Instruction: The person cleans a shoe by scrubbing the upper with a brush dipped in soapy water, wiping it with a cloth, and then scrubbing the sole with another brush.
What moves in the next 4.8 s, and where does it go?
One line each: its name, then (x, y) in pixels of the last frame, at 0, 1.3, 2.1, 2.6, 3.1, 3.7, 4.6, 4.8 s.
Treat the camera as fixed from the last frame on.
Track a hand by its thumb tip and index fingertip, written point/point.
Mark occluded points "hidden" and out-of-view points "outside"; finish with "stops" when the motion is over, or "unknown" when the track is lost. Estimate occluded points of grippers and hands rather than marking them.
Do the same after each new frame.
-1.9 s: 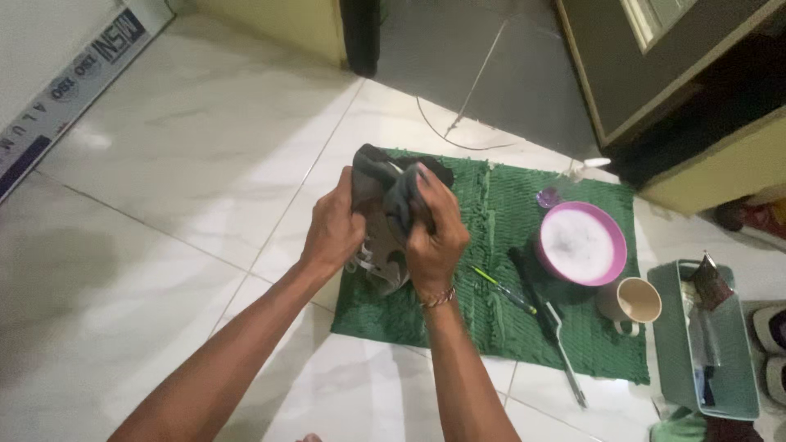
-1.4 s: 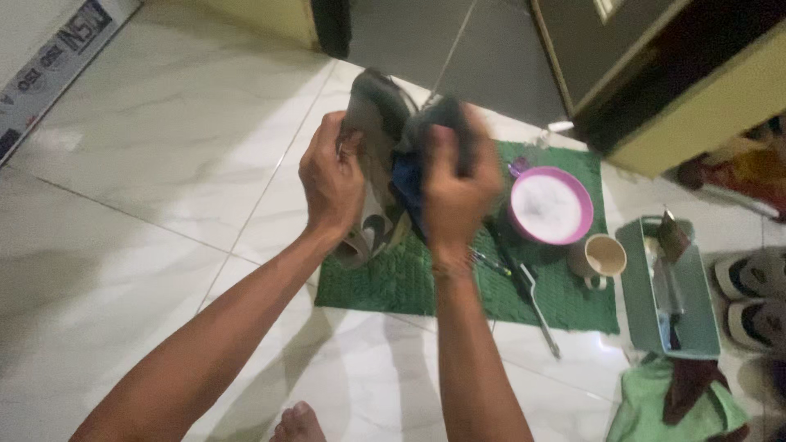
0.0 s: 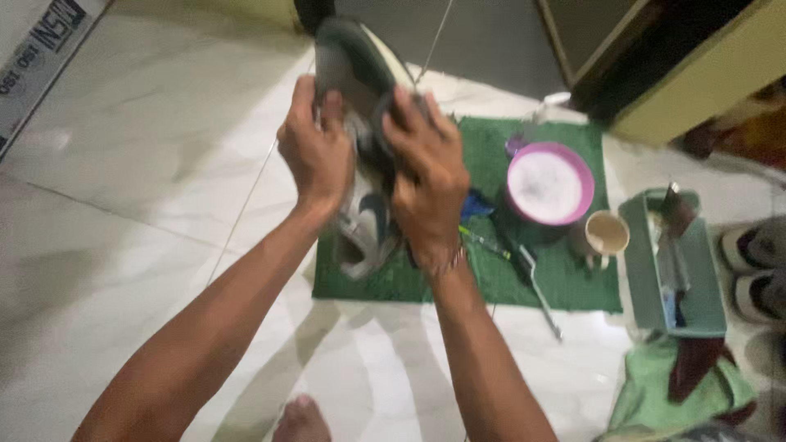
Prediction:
grey and teal sneaker: (362, 153) (359, 164) (310, 120) (335, 120) (325, 123) (316, 124) (379, 149) (396, 175)
grey and blue cloth: (393, 135) (409, 144) (415, 217) (421, 173) (426, 182) (413, 197) (463, 169) (475, 149)
left hand: (334, 92)/(332, 98) (311, 105)/(317, 116) (223, 77)/(223, 69) (276, 89)/(272, 75) (252, 94)/(249, 82) (249, 82)/(250, 72) (316, 121)/(338, 126) (337, 126)/(367, 137)
right hand: (406, 151)/(387, 122) (435, 165)/(417, 125) (431, 218)/(420, 193) (417, 171)/(421, 149) (423, 181)/(421, 156) (416, 187)/(411, 167) (469, 149)/(472, 130) (471, 131)/(477, 120)

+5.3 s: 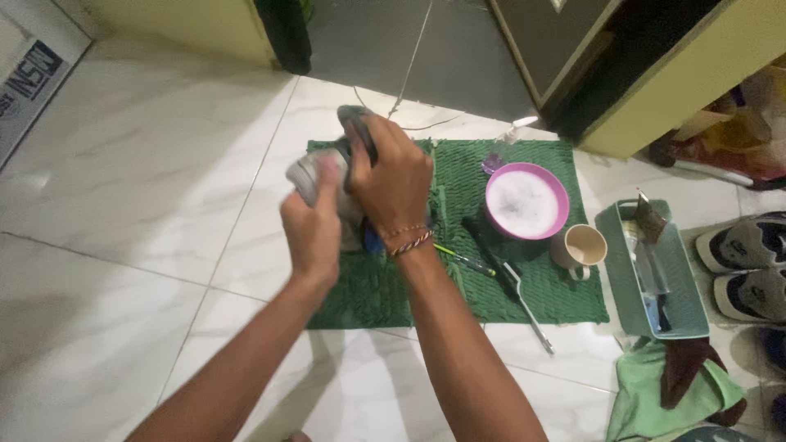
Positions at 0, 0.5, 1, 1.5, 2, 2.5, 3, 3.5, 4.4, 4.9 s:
grey and teal sneaker: (336, 187) (336, 190) (320, 194) (331, 179) (343, 186) (345, 181) (357, 185) (360, 184) (342, 181) (357, 190)
grey and blue cloth: (359, 138) (417, 219) (386, 193) (378, 181) (389, 198) (392, 186) (402, 198) (417, 165) (399, 195) (420, 228)
left hand: (328, 169)/(344, 184) (291, 143)/(312, 152) (271, 155)/(291, 156) (291, 155)/(310, 162) (301, 153)/(320, 156) (314, 148)/(332, 157) (329, 145)/(347, 159) (321, 143)/(340, 153) (306, 144)/(327, 147) (333, 153)/(341, 160)
right hand: (356, 127)/(361, 120) (428, 209)/(429, 199) (373, 249)/(358, 225) (365, 204)/(365, 183) (389, 215)/(388, 194) (384, 204)/(388, 178) (405, 210)/(399, 188) (421, 183)/(428, 162) (390, 216)/(385, 183) (440, 226)/(435, 218)

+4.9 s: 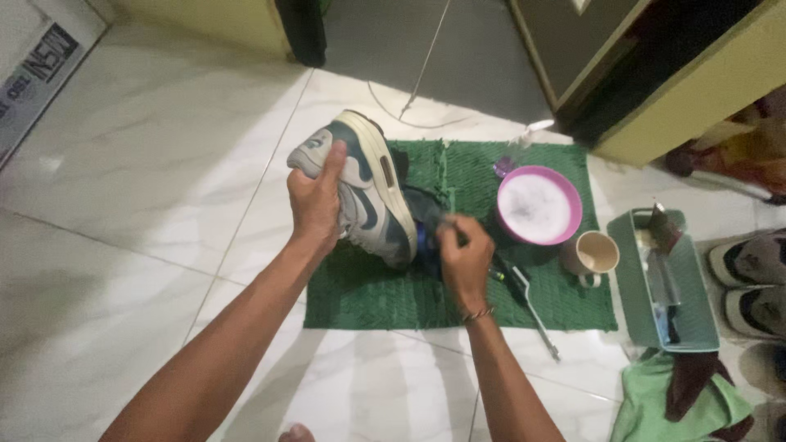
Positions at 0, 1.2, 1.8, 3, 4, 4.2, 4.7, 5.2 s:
grey and teal sneaker: (364, 188) (332, 188) (327, 193) (377, 202) (358, 207) (354, 190) (315, 161) (342, 204)
grey and blue cloth: (426, 227) (421, 216) (424, 209) (469, 209) (392, 187) (443, 174) (345, 194) (353, 151)
left hand: (340, 149)/(347, 156) (331, 189)/(327, 184) (321, 190)/(316, 187) (316, 180)/(348, 178) (347, 177)/(343, 132) (326, 142)/(348, 129) (285, 119)/(320, 135) (330, 143)/(343, 160)
right hand: (446, 225)/(441, 217) (408, 247)/(399, 224) (413, 233)/(401, 215) (513, 185)/(491, 188) (444, 132)/(428, 142) (502, 148)/(474, 148) (342, 242)/(325, 217) (373, 162)/(372, 127)

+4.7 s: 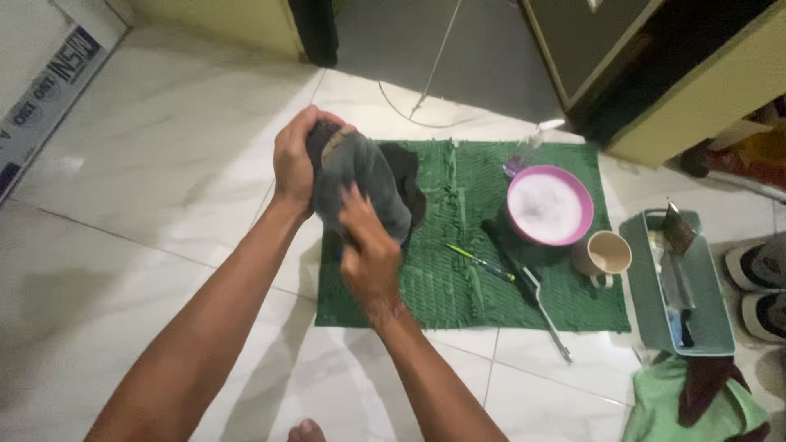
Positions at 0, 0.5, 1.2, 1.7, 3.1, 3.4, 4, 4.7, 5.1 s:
grey and teal sneaker: (334, 153) (359, 196) (367, 198) (345, 212) (334, 190) (309, 174) (335, 177) (322, 175) (335, 180)
grey and blue cloth: (362, 187) (372, 143) (431, 188) (392, 161) (400, 243) (480, 227) (471, 208) (413, 156) (428, 138)
left hand: (307, 112)/(340, 128) (350, 136)/(361, 153) (348, 121)/(370, 135) (342, 99)/(355, 131) (281, 111)/(291, 114) (188, 129)/(219, 120) (167, 124)/(209, 106) (297, 176)/(329, 161) (250, 182)/(292, 152)
right hand: (359, 233)/(342, 208) (391, 155)/(390, 121) (460, 143)/(461, 150) (384, 173)/(375, 139) (431, 272)/(427, 257) (516, 219)/(500, 199) (486, 191)/(462, 173) (383, 193)/(370, 145) (418, 154)/(400, 127)

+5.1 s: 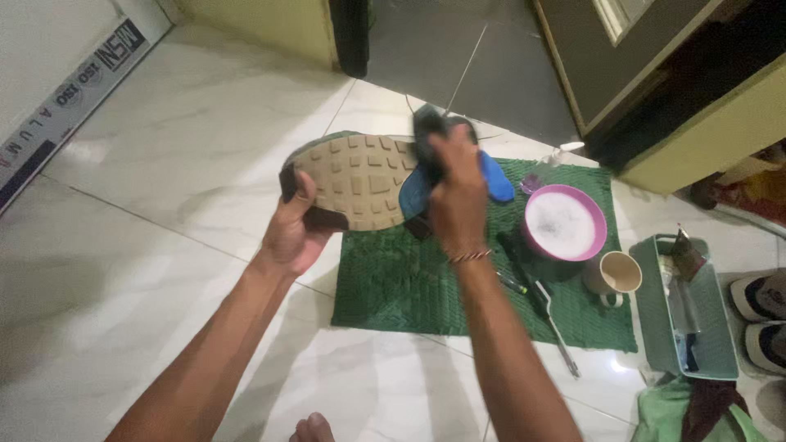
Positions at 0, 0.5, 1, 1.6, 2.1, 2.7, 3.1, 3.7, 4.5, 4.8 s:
grey and teal sneaker: (375, 182) (409, 207) (401, 174) (366, 152) (302, 93) (469, 199) (454, 231) (433, 239) stops
grey and blue cloth: (454, 153) (510, 150) (420, 158) (423, 146) (338, 277) stops
white long-handled brush: (556, 329) (556, 329) (556, 329) (556, 329) (556, 329) (556, 329) (556, 329) (489, 237) (531, 194) (535, 195)
left hand: (302, 175)/(337, 154) (263, 205)/(371, 198) (377, 201)/(378, 163) (369, 212)/(351, 160) (317, 146)/(296, 108) (433, 247)/(424, 124) (423, 250)/(439, 176) (397, 254)/(429, 185) (391, 249)/(424, 180) (386, 242)/(421, 176)
right hand: (448, 166)/(434, 140) (530, 128)/(516, 145) (418, 198)/(406, 171) (409, 189)/(404, 156) (364, 196)/(392, 181) (457, 262)/(527, 211) (555, 295)/(573, 288) (491, 247)/(491, 233) (497, 191)/(488, 189) (501, 194)/(489, 192)

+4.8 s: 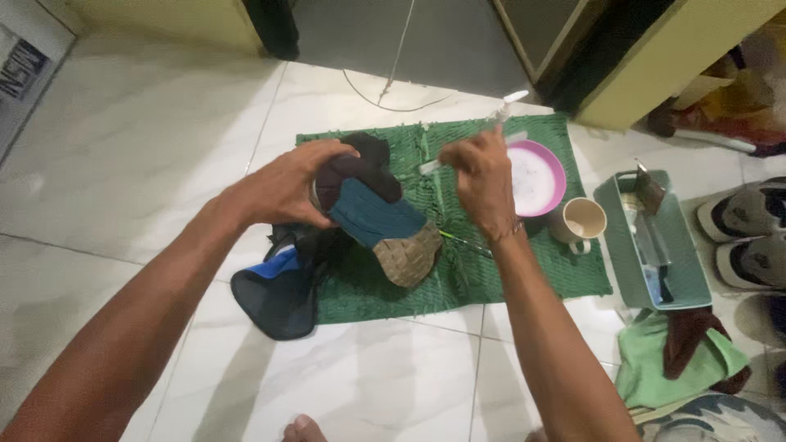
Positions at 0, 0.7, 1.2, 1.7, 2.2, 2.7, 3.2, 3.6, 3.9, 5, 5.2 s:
grey and teal sneaker: (378, 219) (356, 195) (361, 203) (374, 202) (367, 199) (367, 199) (367, 199) (373, 207) (370, 206) (373, 185) (369, 195)
white long-handled brush: (473, 152) (404, 212) (410, 201) (408, 175) (403, 188) (405, 194) (409, 203) (453, 193) (434, 198) (399, 226) (432, 230)
left hand: (329, 230)/(353, 153) (329, 223)/(348, 144) (336, 227)/(354, 144) (347, 213)/(365, 142) (341, 212)/(362, 142) (338, 204)/(355, 136) (338, 207)/(353, 135) (337, 203)/(352, 136) (337, 206)/(353, 143) (342, 214)/(328, 134) (343, 221)/(324, 153)
right hand: (442, 157)/(428, 158) (397, 202)/(389, 199) (393, 203)/(384, 199) (400, 195)/(382, 188) (401, 209)/(382, 200) (397, 202)/(381, 203) (406, 211)/(391, 206) (417, 204)/(407, 199) (419, 207)/(407, 199) (399, 215)/(393, 212) (418, 207)/(415, 207)

